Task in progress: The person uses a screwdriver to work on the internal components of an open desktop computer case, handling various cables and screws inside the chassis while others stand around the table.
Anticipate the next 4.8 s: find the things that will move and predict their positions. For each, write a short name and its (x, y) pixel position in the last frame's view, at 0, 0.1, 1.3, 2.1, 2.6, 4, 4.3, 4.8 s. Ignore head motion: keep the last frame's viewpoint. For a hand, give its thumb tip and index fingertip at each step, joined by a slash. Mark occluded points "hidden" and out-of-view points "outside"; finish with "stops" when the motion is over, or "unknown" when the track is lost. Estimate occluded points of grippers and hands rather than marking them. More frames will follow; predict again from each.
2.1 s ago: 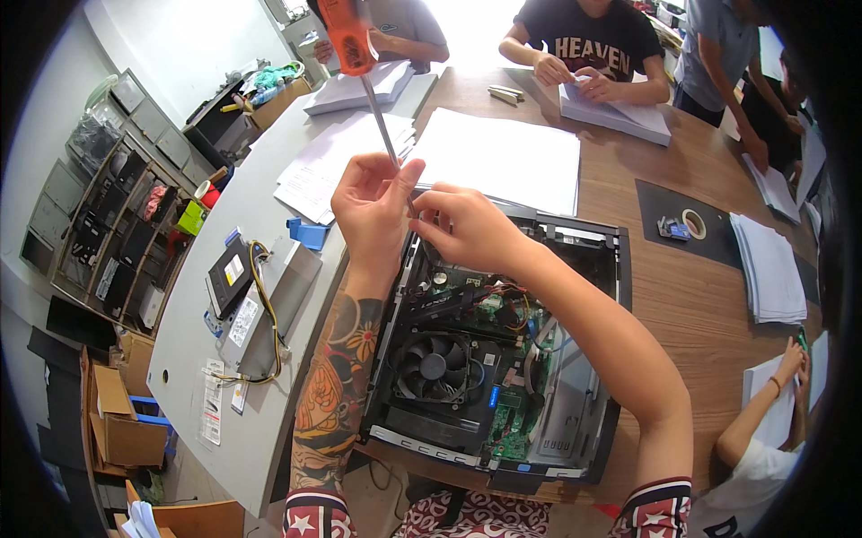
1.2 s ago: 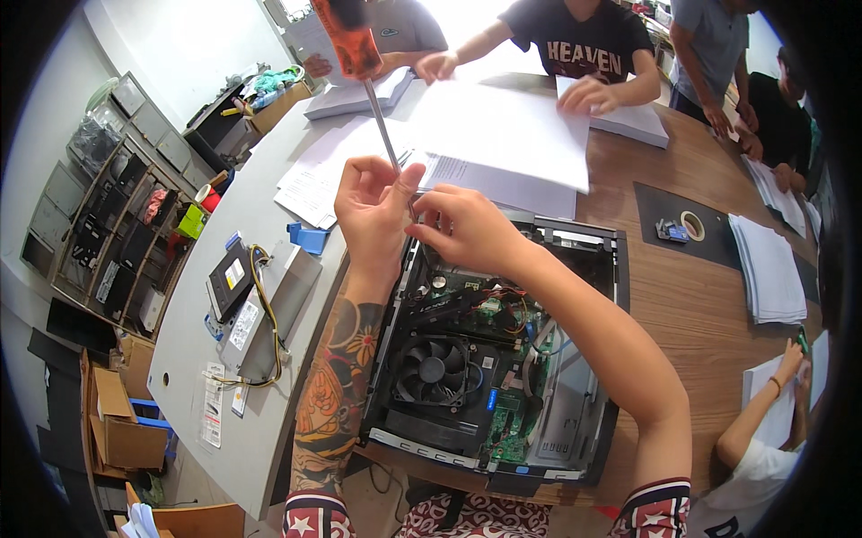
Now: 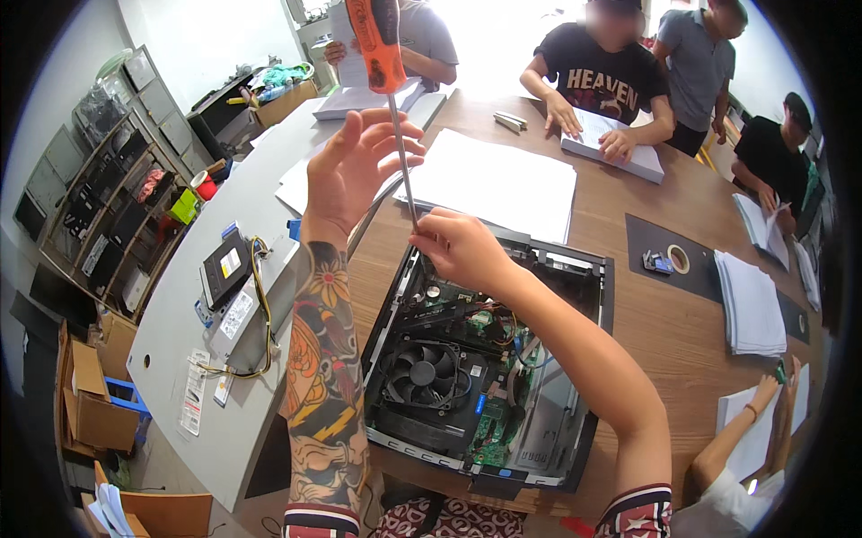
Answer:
long screwdriver with orange and black handle: (396, 121) (395, 122) (417, 119) (457, 114) (432, 121) (419, 115) (429, 111) (427, 116)
left hand: (344, 110)/(397, 120) (352, 151)/(393, 145) (422, 193)/(423, 191) (450, 185)/(443, 180) (430, 181)/(428, 185) (423, 174)/(427, 168) (418, 166)/(438, 166) (432, 186)/(425, 183)
right hand: (413, 244)/(422, 242) (417, 244)/(426, 242) (421, 246)/(425, 240) (436, 241)/(434, 234) (428, 250)/(432, 246) (421, 245)/(425, 239) (426, 234)/(428, 232) (424, 246)/(439, 248)

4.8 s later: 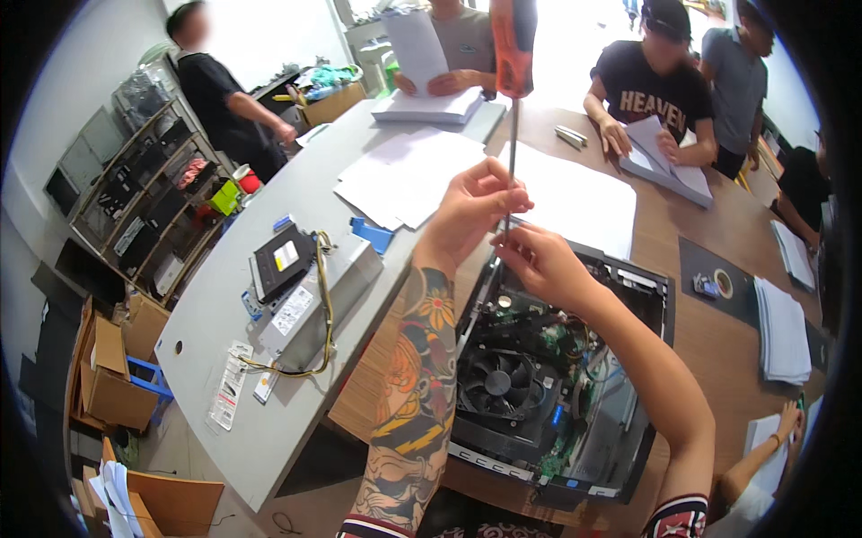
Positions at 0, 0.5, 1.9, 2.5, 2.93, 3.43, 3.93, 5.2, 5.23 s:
left hand: (519, 194)/(511, 190) (505, 179)/(520, 183) (501, 178)/(521, 181) (510, 190)/(507, 190) (507, 185)/(516, 187) (495, 174)/(516, 180) (507, 185)/(523, 176) stops

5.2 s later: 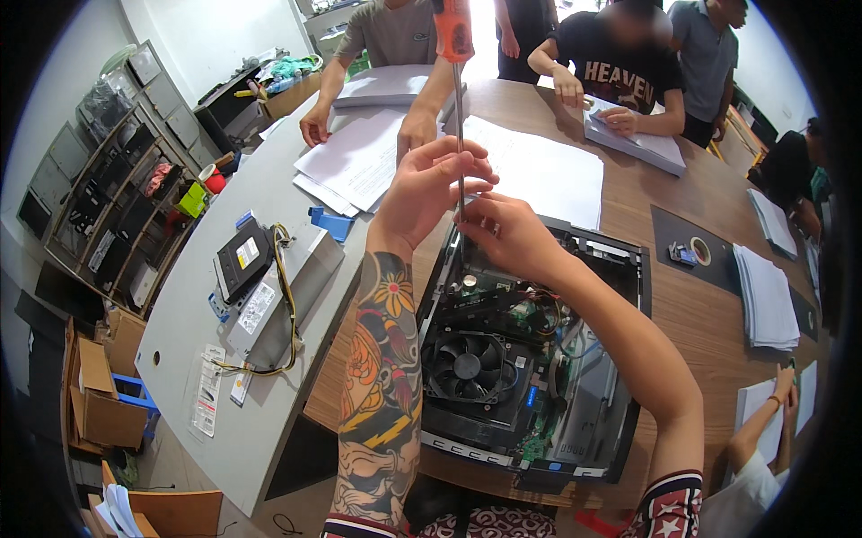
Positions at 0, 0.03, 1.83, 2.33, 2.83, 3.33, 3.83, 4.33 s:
long screwdriver with orange and black handle: (459, 94) (459, 94) (460, 95) (460, 94) (461, 98) (459, 98) (464, 105) (490, 95)
left hand: (462, 156)/(479, 153) (461, 156)/(478, 153) (458, 145)/(475, 166) (452, 148)/(470, 169) (449, 148)/(468, 169) (451, 146)/(470, 167) (454, 150)/(479, 164) (452, 161)/(468, 168)

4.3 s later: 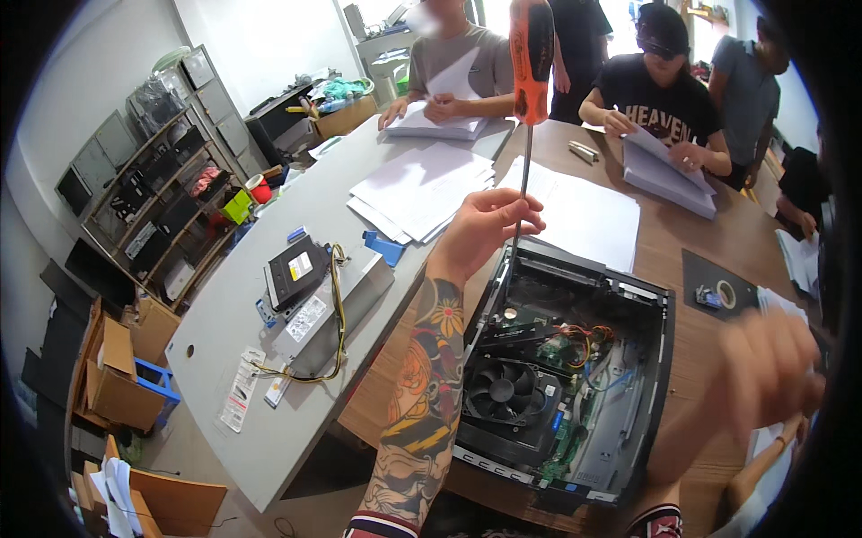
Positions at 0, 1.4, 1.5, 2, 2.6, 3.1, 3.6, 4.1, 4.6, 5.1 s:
long screwdriver with orange and black handle: (528, 148) (498, 155) (499, 155) (498, 152) (492, 149) (497, 156) (493, 149) (496, 149) (512, 150) (512, 152)
left hand: (492, 207)/(505, 213) (486, 199)/(512, 198) (489, 203)/(510, 197) (482, 193)/(499, 198) (485, 202)/(511, 201) (498, 211)/(508, 206) (491, 205)/(509, 207) (502, 209)/(502, 213) (508, 211)/(508, 213) (507, 211)/(515, 212)
right hand: (765, 384)/(742, 403) (488, 264)/(501, 263) (489, 264)/(497, 263) (490, 267)/(495, 262) (494, 265)/(494, 259) (486, 265)/(496, 266) (489, 265)/(495, 266) (489, 265)/(497, 264) (494, 266)/(499, 260) (493, 267)/(503, 266)

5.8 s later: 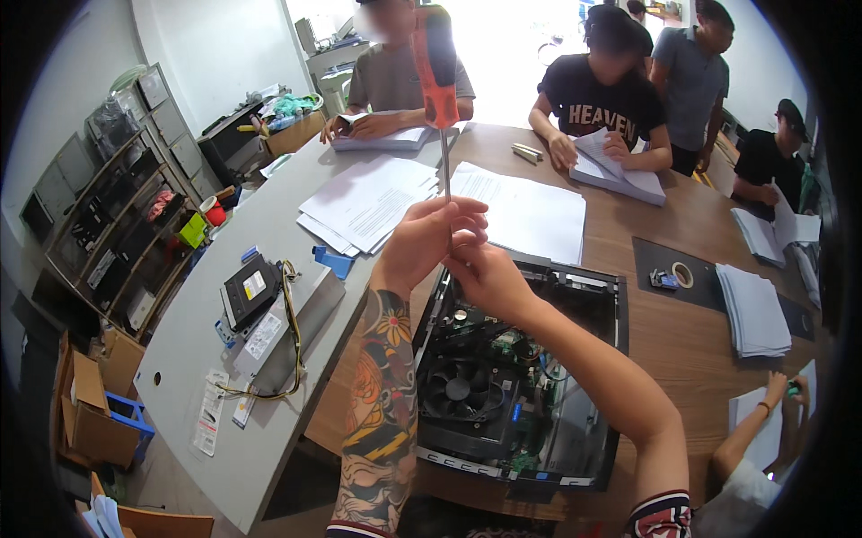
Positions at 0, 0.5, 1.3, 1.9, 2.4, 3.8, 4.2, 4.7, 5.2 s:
left hand: (448, 204)/(473, 206) (450, 209)/(458, 208) (443, 203)/(458, 206) (441, 203)/(457, 203) (443, 202)/(461, 197) (442, 197)/(466, 192) (437, 194)/(460, 194) (438, 194)/(461, 196) (440, 196)/(466, 203)

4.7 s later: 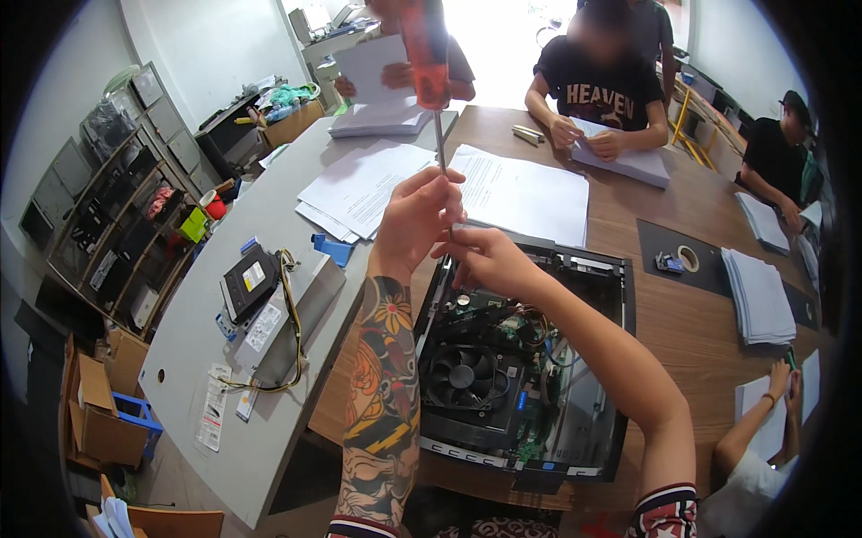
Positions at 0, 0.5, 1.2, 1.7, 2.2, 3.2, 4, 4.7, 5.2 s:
long screwdriver with orange and black handle: (439, 134) (451, 140) (443, 134) (437, 133) (440, 132) (442, 135) (439, 129) (424, 136) (440, 113)
left hand: (437, 176)/(461, 178) (439, 178)/(466, 185) (435, 177)/(460, 182) (434, 177)/(459, 182) (434, 175)/(457, 181) (437, 180)/(456, 181) (418, 148)/(459, 149) (426, 143)/(448, 120) (426, 129)/(457, 110)
right hand: (445, 249)/(435, 248) (441, 258)/(452, 260) (442, 257)/(451, 254) (449, 258)/(453, 252) (447, 255)/(441, 251) (444, 250)/(452, 242) (476, 126)/(440, 139) (445, 144)/(418, 156) (451, 133)/(421, 143)

